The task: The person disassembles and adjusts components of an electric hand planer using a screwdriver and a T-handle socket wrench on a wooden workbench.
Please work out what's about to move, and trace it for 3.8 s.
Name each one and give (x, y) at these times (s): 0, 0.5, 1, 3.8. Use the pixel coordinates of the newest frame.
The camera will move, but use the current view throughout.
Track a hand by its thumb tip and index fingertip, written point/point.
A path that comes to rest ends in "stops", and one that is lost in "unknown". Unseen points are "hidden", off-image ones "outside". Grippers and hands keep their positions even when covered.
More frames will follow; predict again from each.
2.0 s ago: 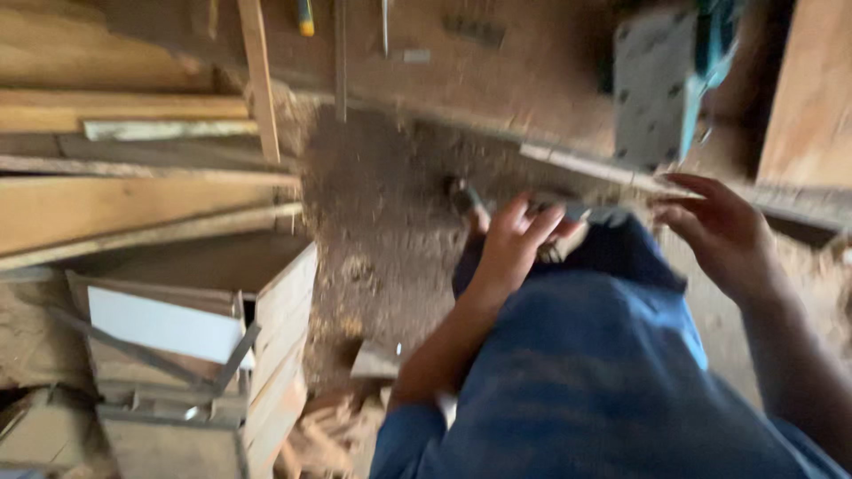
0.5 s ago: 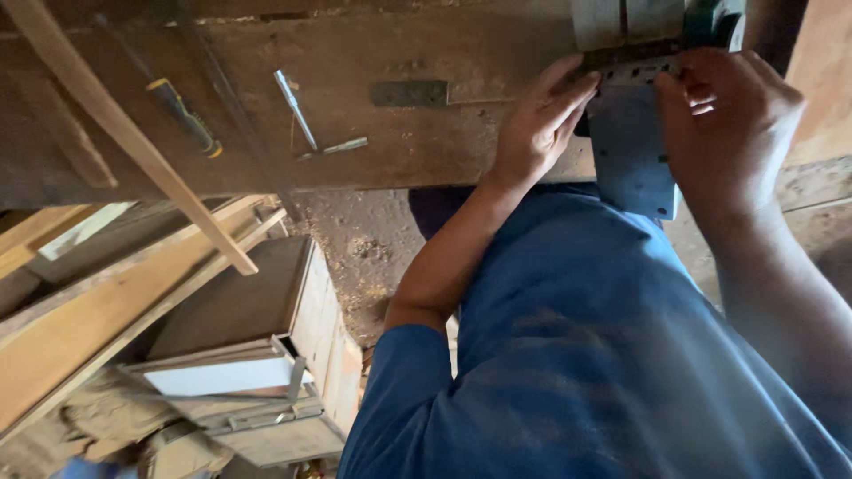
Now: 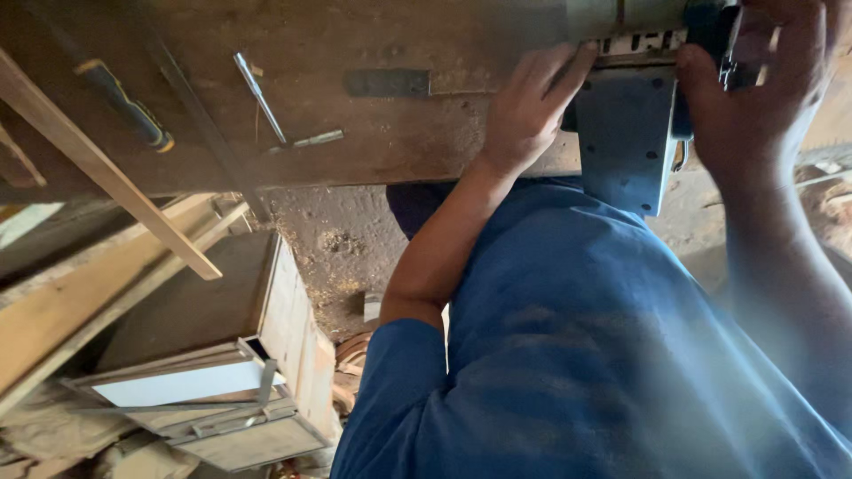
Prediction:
teal electric hand planer: (639, 80) (645, 82) (645, 92) (667, 100)
left hand: (572, 75)/(595, 45) (567, 75)/(592, 51) (564, 75)/(590, 46) (472, 223)/(465, 222)
right hand: (715, 81)/(743, 42) (707, 80)/(736, 37) (706, 64)/(724, 36) unknown

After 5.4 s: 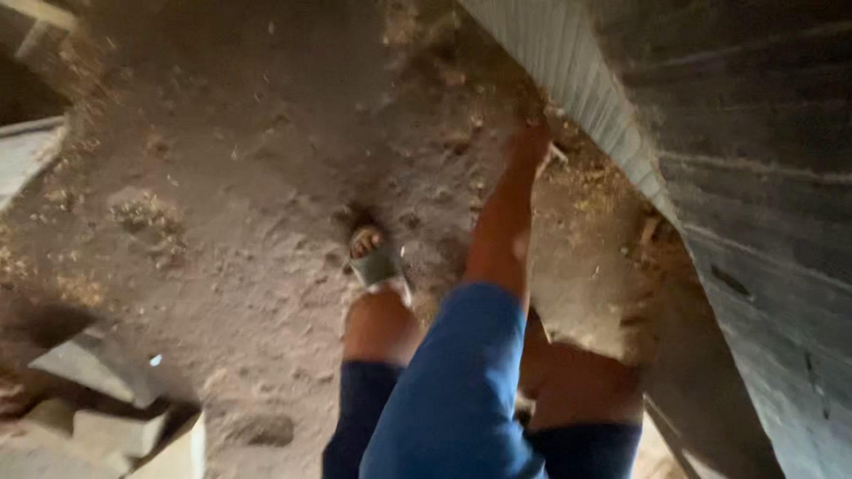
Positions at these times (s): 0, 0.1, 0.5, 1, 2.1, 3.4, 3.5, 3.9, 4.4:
left hand: (566, 76)/(555, 83) (564, 63)/(553, 71) (561, 46)/(553, 53) outside unknown

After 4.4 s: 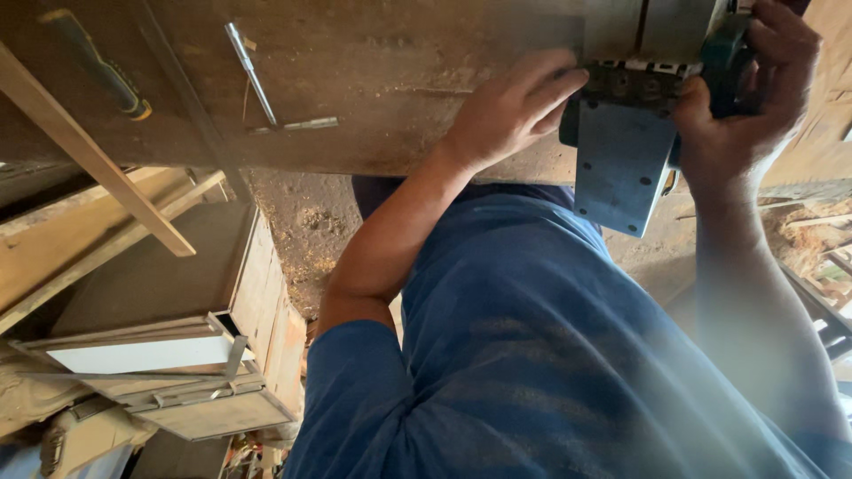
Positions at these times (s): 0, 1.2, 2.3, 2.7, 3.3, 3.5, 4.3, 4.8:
teal electric hand planer: (642, 100) (641, 102) (646, 108) (643, 105) (644, 112) (649, 118) (637, 126) (640, 135)
left hand: (563, 105)/(584, 74) (585, 101)/(602, 76) (580, 104)/(590, 92) (578, 105)/(591, 92) (582, 119)/(592, 102) (584, 124)/(592, 106) (579, 87)/(580, 84) (579, 93)/(575, 88)
right hand: (699, 86)/(749, 39) (683, 100)/(752, 44) (692, 101)/(762, 48) (687, 95)/(752, 39) (700, 108)/(729, 70) (708, 113)/(721, 104) (710, 102)/(698, 105) (712, 105)/(699, 107)

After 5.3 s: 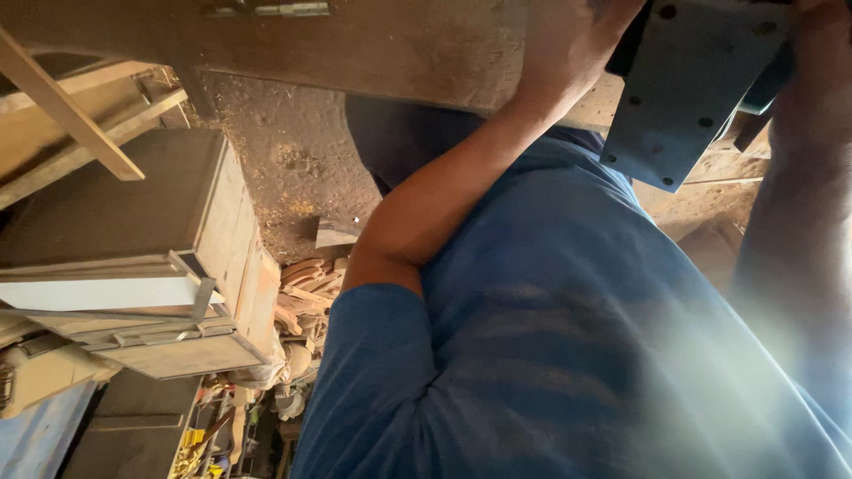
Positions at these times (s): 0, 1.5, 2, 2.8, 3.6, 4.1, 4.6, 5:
teal electric hand planer: (700, 67) (703, 67) (703, 65) (700, 65) (683, 19) (674, 33) (674, 45) (720, 44)
left hand: outside/(629, 12) outside/(635, 27) outside/(642, 5) outside outside outside outside (674, 23)/outside
right hand: (807, 28)/(766, 34) (825, 24)/(800, 23) (839, 24)/(793, 24) (828, 13)/(789, 21) (758, 19)/(727, 32) (734, 31)/(714, 46) (745, 21)/(721, 33) (805, 26)/outside

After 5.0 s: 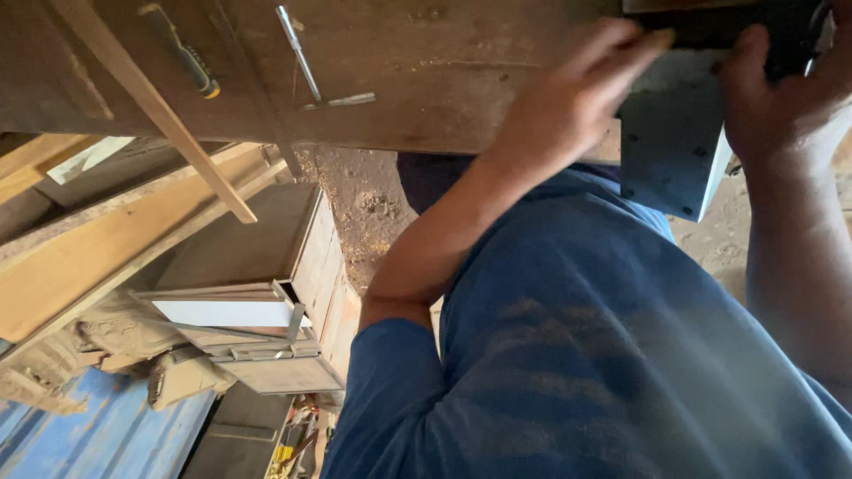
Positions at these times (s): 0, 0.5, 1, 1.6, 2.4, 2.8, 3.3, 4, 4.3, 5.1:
teal electric hand planer: (690, 87) (709, 90) (693, 68) (682, 73) (697, 90) (705, 94) (707, 80) (711, 79) (713, 73) (752, 75)
left hand: (624, 78)/(647, 39) (713, 53)/(721, 22) (429, 24)/(410, 9) (424, 41)/(417, 21) (707, 51)/(720, 15) (737, 39)/(739, 12) (716, 53)/(733, 16) (713, 62)/(746, 23) (722, 52)/(730, 15) (745, 39)/(747, 17)
right hand: (767, 64)/(810, 16) (773, 53)/(808, 12) (766, 57)/(797, 10) (765, 53)/(745, 40) (774, 56)/(818, 5) (779, 49)/(817, 2) (775, 51)/(815, 5) (775, 48)/(818, 5) (774, 49)/(822, 4) (778, 45)/outside

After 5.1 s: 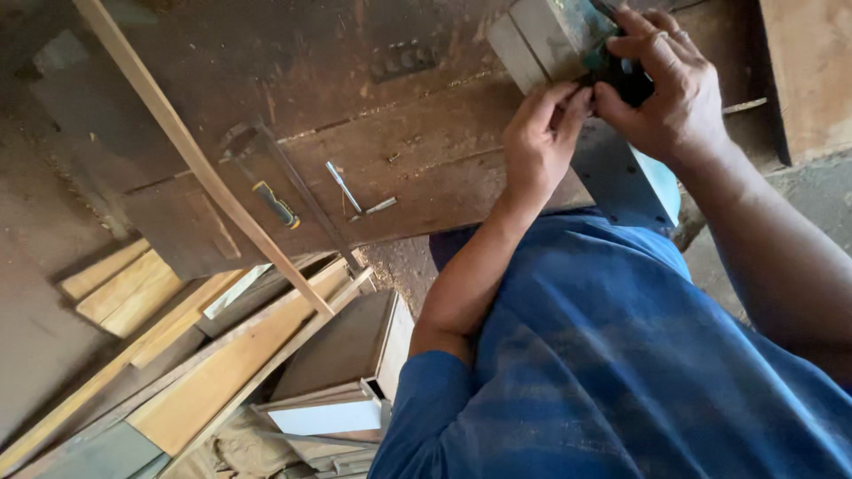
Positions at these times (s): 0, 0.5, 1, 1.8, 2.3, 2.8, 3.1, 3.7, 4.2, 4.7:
teal electric hand planer: (596, 113) (599, 125) (603, 110) (616, 108) (601, 113) (589, 119) (590, 122) stops
left hand: (587, 95)/(578, 84) (584, 103)/(580, 88) (585, 105)/(575, 86) outside unknown
right hand: (605, 92)/(620, 53) (607, 93)/(623, 58) (611, 95)/(625, 51) (609, 86)/(629, 45) (609, 90)/(624, 55) (607, 91)/(621, 56) (615, 94)/(621, 69) (630, 87)/(625, 60) (627, 89)/(623, 59) (621, 90)/(617, 58)

